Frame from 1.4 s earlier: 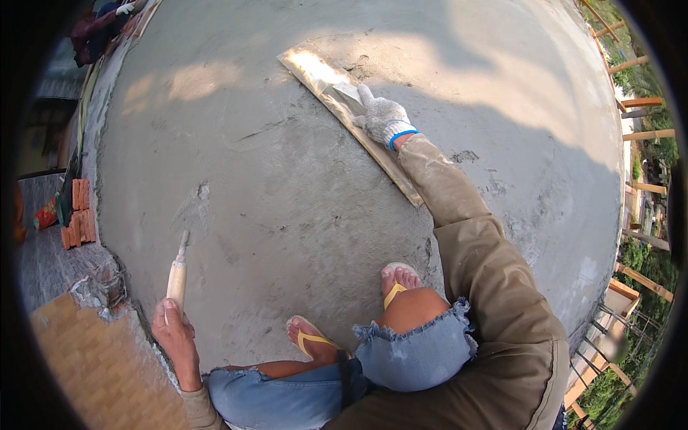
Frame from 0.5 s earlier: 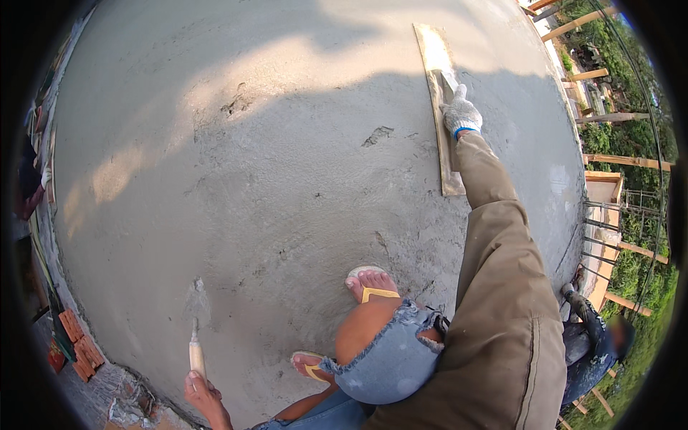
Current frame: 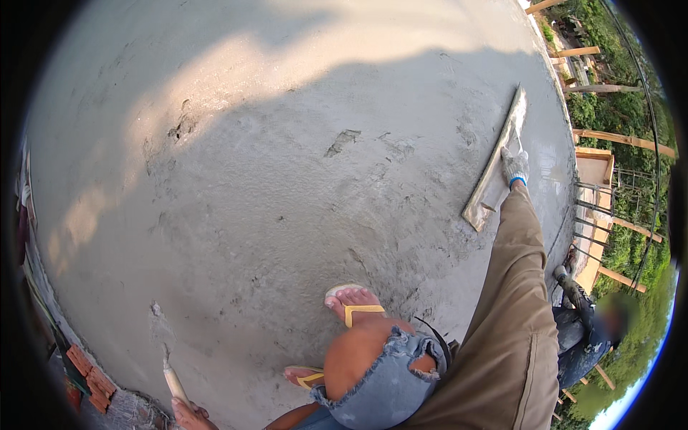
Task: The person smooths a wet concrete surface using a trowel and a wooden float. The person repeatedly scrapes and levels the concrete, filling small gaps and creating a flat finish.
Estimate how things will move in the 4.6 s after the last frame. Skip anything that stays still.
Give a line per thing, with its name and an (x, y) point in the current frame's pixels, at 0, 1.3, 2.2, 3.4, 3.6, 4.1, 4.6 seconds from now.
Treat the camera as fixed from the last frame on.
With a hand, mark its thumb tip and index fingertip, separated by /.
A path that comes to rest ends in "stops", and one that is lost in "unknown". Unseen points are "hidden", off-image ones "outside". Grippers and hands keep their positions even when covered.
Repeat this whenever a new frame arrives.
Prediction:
long wooden float: (501, 157) (211, 188) (217, 70) (248, 27) (141, 94) (124, 261) (207, 323)
wooden-handled metal trowel: (167, 363) (171, 380) (185, 398) (183, 382) (188, 399) (187, 409) (164, 413)
left hand: (175, 396)/(187, 399) (182, 419)/(195, 414) outside/(210, 429) (191, 419)/(200, 412) outside/(207, 427) outside outside
right hand: (503, 147)/(521, 153) (237, 182)/(208, 151) (199, 76)/(211, 48) (250, 42)/(266, 21) (150, 105)/(153, 72) (139, 241)/(117, 235) (217, 292)/(194, 298)

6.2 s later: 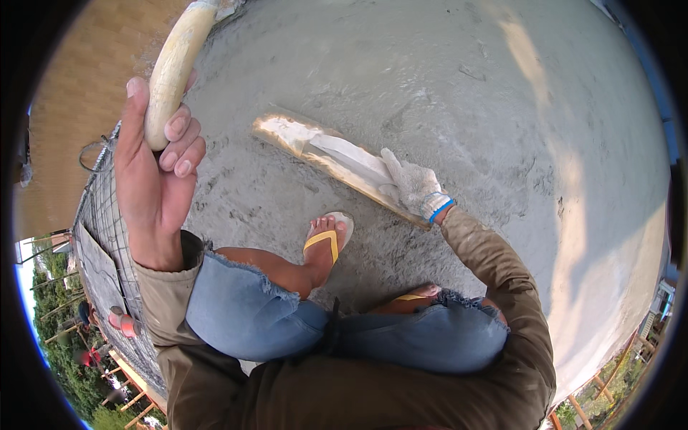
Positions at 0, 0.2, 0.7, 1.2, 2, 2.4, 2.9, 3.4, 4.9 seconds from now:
long wooden float: (346, 166) (444, 149) (490, 166) (498, 167) (498, 159) (502, 162) (503, 165) stops
wooden-handled metal trowel: (200, 13) (252, 85) (323, 135) (187, 184) (178, 203) (176, 195) (182, 206) (191, 199) (191, 190)
left hand: (138, 82)/(195, 68) (213, 126)/(239, 130) (301, 155)/(314, 162) (185, 206)/(195, 203) (175, 214)/(186, 216) (166, 206)/(175, 208) (177, 215)/(186, 218) (185, 214)/(193, 214) (188, 206)/(199, 207)
right hand: (383, 183)/(388, 149) (467, 206)/(488, 182) (500, 227)/(518, 210) (503, 223)/(521, 209) (507, 222)/(524, 212) (509, 220)/(523, 217) (513, 222)/(525, 219) (507, 220)/(523, 217) (508, 221)/(522, 219)

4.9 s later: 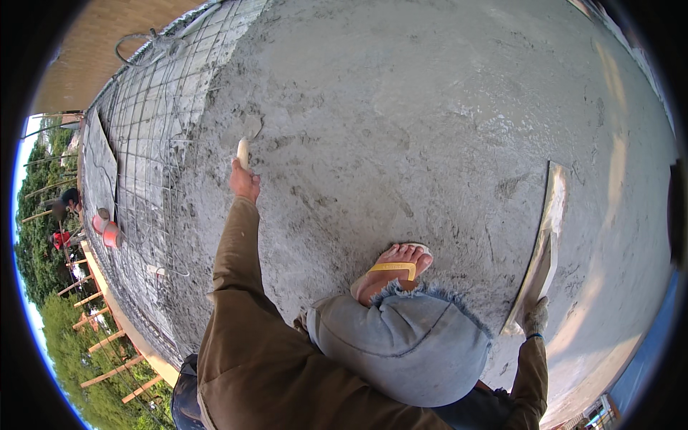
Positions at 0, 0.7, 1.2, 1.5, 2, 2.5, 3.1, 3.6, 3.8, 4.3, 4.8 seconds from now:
long wooden float: (544, 249) (542, 250) (540, 253) (543, 313) (482, 385) (524, 364) (555, 303) (515, 374) (470, 395) (564, 338) (559, 282)
wooden-handled metal trowel: (244, 140) (248, 134) (324, 102) (547, 163) (602, 335) (585, 302) (592, 280) (569, 272) (571, 265) (583, 259) (582, 264)
left hand: (235, 157)/(247, 162) (236, 153)/(249, 155) (287, 124)/(298, 132) (522, 151)/(510, 163) (587, 329)/(600, 316) (573, 305)/(575, 289) (575, 309)/(571, 282) (556, 296)/(549, 272) (560, 289)/(552, 266) (573, 287)/(564, 261) (571, 285)/(560, 267)
right hand: (529, 299)/(539, 301) (530, 296)/(542, 294) (532, 283)/(541, 288) (519, 340)/(522, 346) (456, 387)/(451, 393) (509, 370)/(511, 380) (542, 320)/(561, 314) (506, 375)/(510, 388) (469, 393)/(465, 408) (563, 338)/(564, 347) (552, 294)/(569, 283)

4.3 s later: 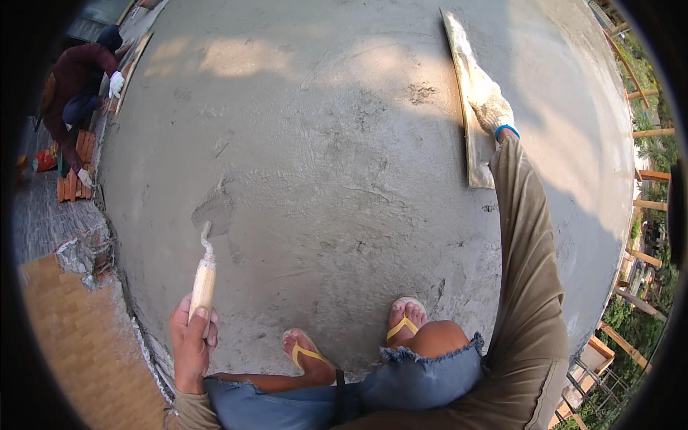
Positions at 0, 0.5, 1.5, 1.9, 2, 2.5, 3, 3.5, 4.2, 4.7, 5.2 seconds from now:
long wooden float: (473, 95) (348, 160) (554, 269) (556, 271) (560, 230) (414, 113) (396, 163) (529, 152) (391, 206) stops
wooden-handled metal trowel: (209, 255) (215, 250) (243, 261) (242, 243) (249, 240) (244, 241) (239, 262) (241, 272) (356, 151) (412, 106) (414, 104)
left hand: (202, 303)/(207, 291) (205, 301)/(212, 294) (226, 298)/(231, 304) (224, 283)/(228, 286) (231, 281)/(235, 281) (227, 285)/(231, 283) (224, 310)/(231, 299) (225, 316)/(231, 309) (329, 181)/(332, 186) (397, 109)/(400, 114) (395, 110)/(408, 120)
right hand: (471, 99)/(488, 88) (366, 168)/(356, 136) (554, 267)/(573, 279) (557, 267)/(571, 275) (558, 232)/(576, 234) (426, 129)/(436, 100) (422, 177)/(419, 145) (524, 158)/(544, 151) (402, 222)/(403, 188) (410, 221)/(403, 193) (409, 225)/(402, 192)

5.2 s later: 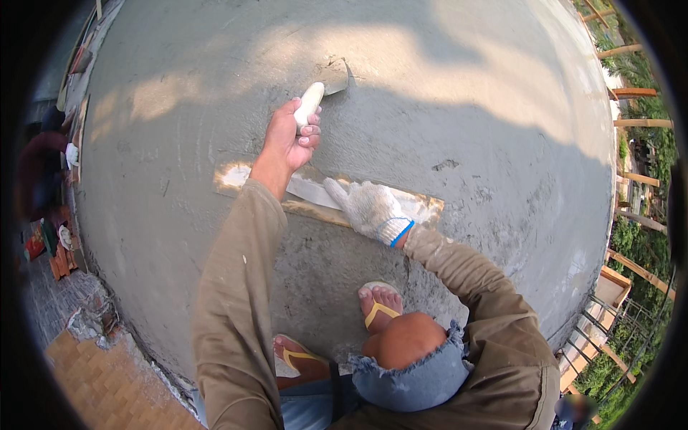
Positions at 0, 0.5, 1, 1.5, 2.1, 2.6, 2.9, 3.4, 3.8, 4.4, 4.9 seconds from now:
long wooden float: (328, 199) (329, 200) (329, 200) (329, 200) (319, 186) (324, 185) (324, 182) (501, 134) (416, 65) (195, 192) (240, 173)
wooden-handled metal trowel: (318, 86) (328, 88) (323, 84) (335, 87) (188, 197) (224, 409) (218, 377) (142, 365) (145, 341) (154, 366) (153, 363)
left hand: (299, 99)/(318, 104) (312, 106)/(325, 110) (315, 102)/(324, 110) (320, 107)/(335, 114) (173, 242)/(203, 241) (231, 411)/(229, 403) (226, 386)/(230, 377) (158, 396)/(165, 382) (150, 383)/(168, 371) (163, 405)/(178, 392) (163, 403)/(179, 389)
right hand: (352, 209)/(335, 178) (352, 207)/(337, 180) (351, 207)/(336, 180) (352, 209)/(337, 180) (350, 207)/(342, 169) (354, 207)/(344, 166) (353, 201)/(354, 172) (498, 143)/(523, 140) (411, 70)/(429, 58) (204, 194)/(192, 173) (255, 173)/(238, 152)

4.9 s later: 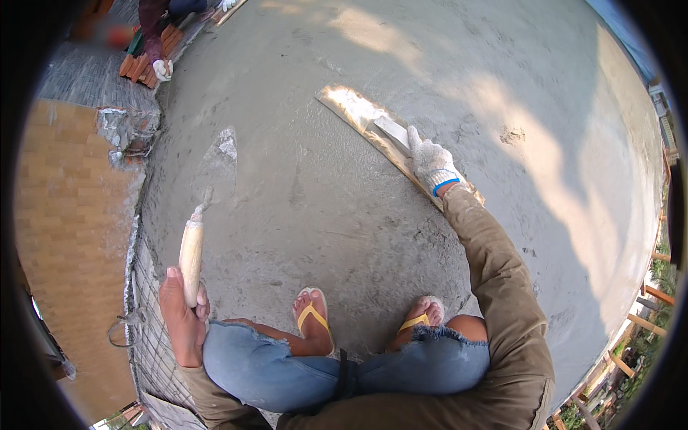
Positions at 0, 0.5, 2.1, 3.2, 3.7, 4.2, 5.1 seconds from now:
long wooden float: (396, 144) (474, 176) (470, 174) (469, 183) (469, 183) (474, 174) (381, 115)
wooden-handled metal trowel: (197, 217) (301, 141) (322, 120) (586, 240) (536, 238) (399, 210) (206, 312)
left hand: (165, 266)/(197, 266) (280, 158)/(299, 172) (307, 141)/(325, 147) (384, 235)/(389, 240) (392, 255)/(395, 256) (382, 272)/(386, 259) (231, 330)/(239, 341)
right hand: (414, 155)/(414, 129) (476, 198)/(500, 174) (474, 200)/(497, 178) (595, 243)/(584, 240) (535, 237)/(520, 238) (458, 218)/(486, 201) (369, 133)/(390, 111)

